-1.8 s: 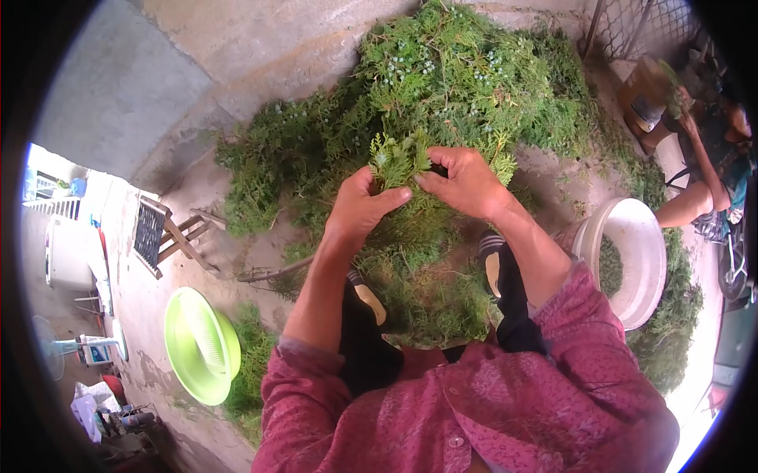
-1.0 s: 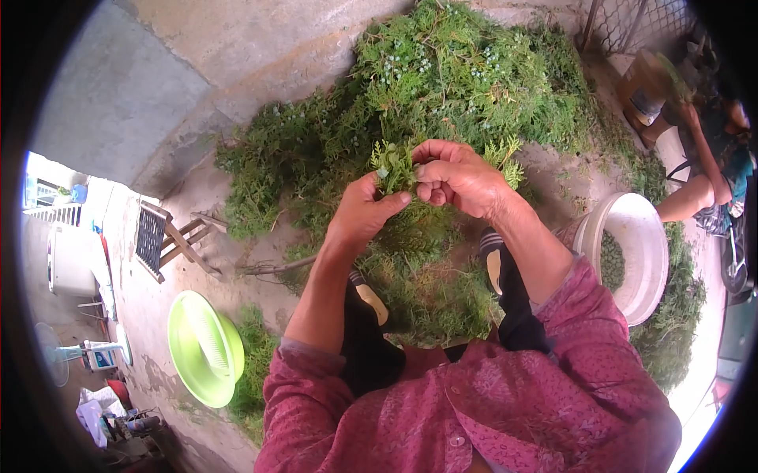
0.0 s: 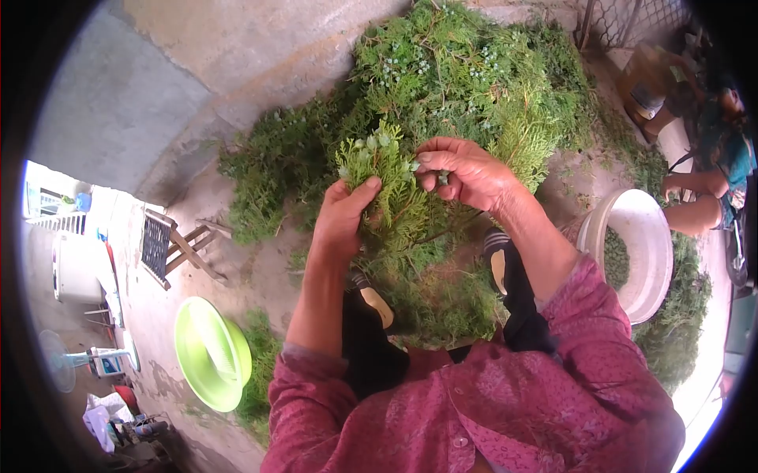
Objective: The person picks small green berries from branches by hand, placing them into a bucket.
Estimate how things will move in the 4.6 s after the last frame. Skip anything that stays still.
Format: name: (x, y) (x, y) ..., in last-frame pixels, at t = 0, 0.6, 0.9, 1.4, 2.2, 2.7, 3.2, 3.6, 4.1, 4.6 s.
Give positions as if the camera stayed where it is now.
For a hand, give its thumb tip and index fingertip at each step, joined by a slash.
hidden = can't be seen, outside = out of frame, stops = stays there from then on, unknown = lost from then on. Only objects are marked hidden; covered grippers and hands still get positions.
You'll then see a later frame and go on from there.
leafy cypress branch: (397, 199) (394, 198) (401, 197) (380, 201) (390, 215) (394, 222) (350, 194) (361, 200) (375, 184) (378, 191)
handful of green berries: (442, 179) (431, 188) (432, 178) (433, 165) hidden hidden (436, 230) (427, 204) (420, 194) (419, 201)
left hand: (377, 178)/(382, 170) (384, 181)/(390, 171) (388, 185)/(390, 178) (359, 187)/(364, 182) (374, 187)/(381, 184) (375, 186)/(380, 183) (321, 179)/(331, 198) (333, 179)/(347, 189) (404, 204)/(397, 183) (398, 203)/(396, 187)
right hand: (423, 152)/(422, 155) (416, 172)/(409, 166) (421, 182)/(411, 170) (432, 154)/(422, 155) (398, 204)/(390, 185) (388, 200)/(383, 188) (412, 222)/(405, 234) (426, 155)/(392, 191) (430, 141)/(398, 179) (412, 168)/(397, 187)

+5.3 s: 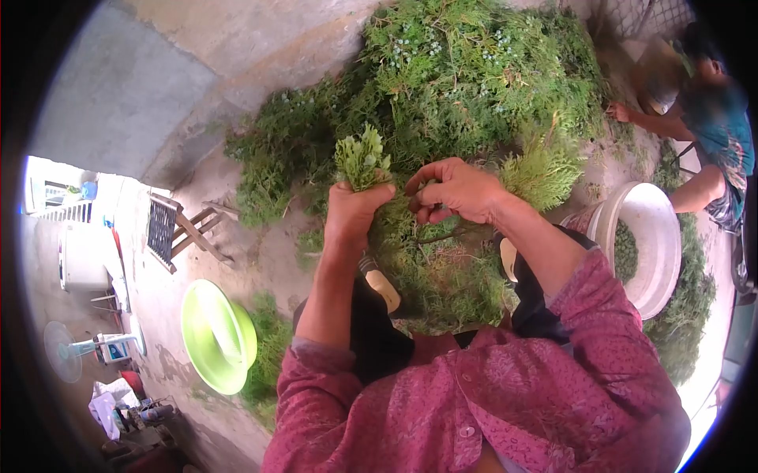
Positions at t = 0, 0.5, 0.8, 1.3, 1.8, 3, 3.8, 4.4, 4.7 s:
leafy cypress branch: (370, 171) (394, 179) (384, 177) (363, 165) (411, 214) (426, 184) (409, 191) (416, 196) (418, 206)
handful of green berries: (424, 196) (425, 204) (425, 209) (426, 219) hidden hidden hidden hidden hidden
left hand: (394, 185)/(391, 174) (410, 195)/(412, 184) (399, 191)/(397, 181) (377, 185)/(373, 172) (396, 187)/(397, 162) (409, 165)/(414, 155) (393, 166)/(394, 155) (402, 183)/(404, 166) (414, 192)/(418, 175)
right hand: (421, 198)/(412, 192) (419, 212)/(408, 203) (418, 206)/(406, 202) (423, 213)/(407, 215) (653, 240)/(666, 222) (449, 147)/(445, 126) (429, 186)/(434, 190) (436, 155)/(423, 146) (428, 169)/(417, 159)

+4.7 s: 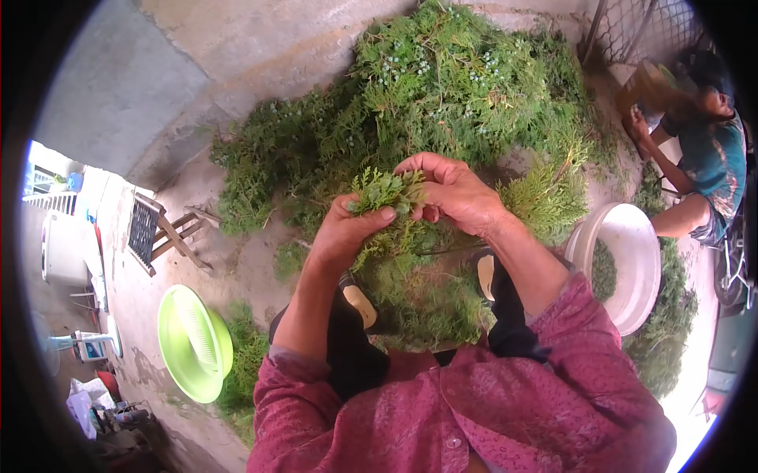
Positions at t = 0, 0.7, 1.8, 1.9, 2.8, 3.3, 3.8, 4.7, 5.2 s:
leafy cypress branch: (397, 225) (396, 228) (394, 239) (394, 239) (390, 233) (385, 243) (382, 236) (391, 233) (394, 244)
handful of green berries: hidden hidden hidden hidden (438, 191) (441, 187) (444, 183) (449, 171) (417, 195)
left hand: (393, 211)/(398, 195) (376, 206)/(381, 195) (381, 227)/(385, 211) (383, 226)/(386, 212) (374, 224)/(376, 211) (375, 217)/(377, 210) (368, 214)/(369, 207) (380, 213)/(384, 208) (391, 222)/(394, 220)
right hand: (408, 189)/(398, 179) (417, 211)/(409, 211) (406, 209)/(405, 201) (409, 210)/(407, 201) (414, 182)/(414, 177) (387, 217)/(397, 209) (438, 162)/(439, 175) (447, 151)/(435, 161) (393, 209)/(392, 203)

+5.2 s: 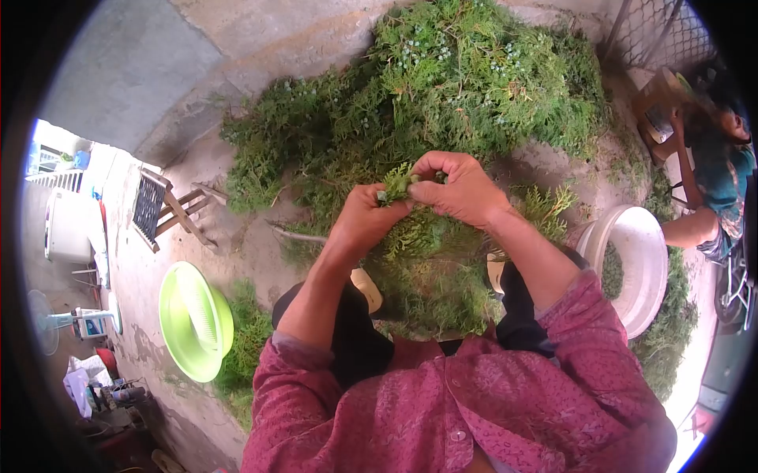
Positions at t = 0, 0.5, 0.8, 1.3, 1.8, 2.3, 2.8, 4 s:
handful of green berries: (439, 177) (464, 191) (447, 181) (440, 181) (457, 173) (445, 185) (434, 194) hidden
left hand: (411, 204)/(413, 202) (408, 201)/(407, 203) (416, 201)/(413, 206) (416, 209)/(414, 209) (411, 203)/(403, 200) stops
right hand: (414, 190)/(413, 184) (459, 176)/(448, 189) (420, 191)/(423, 186) (416, 200)/(417, 185) (444, 159)/(445, 159) (425, 202)/(418, 194) (420, 205)/(415, 193) (413, 209)/(415, 194)

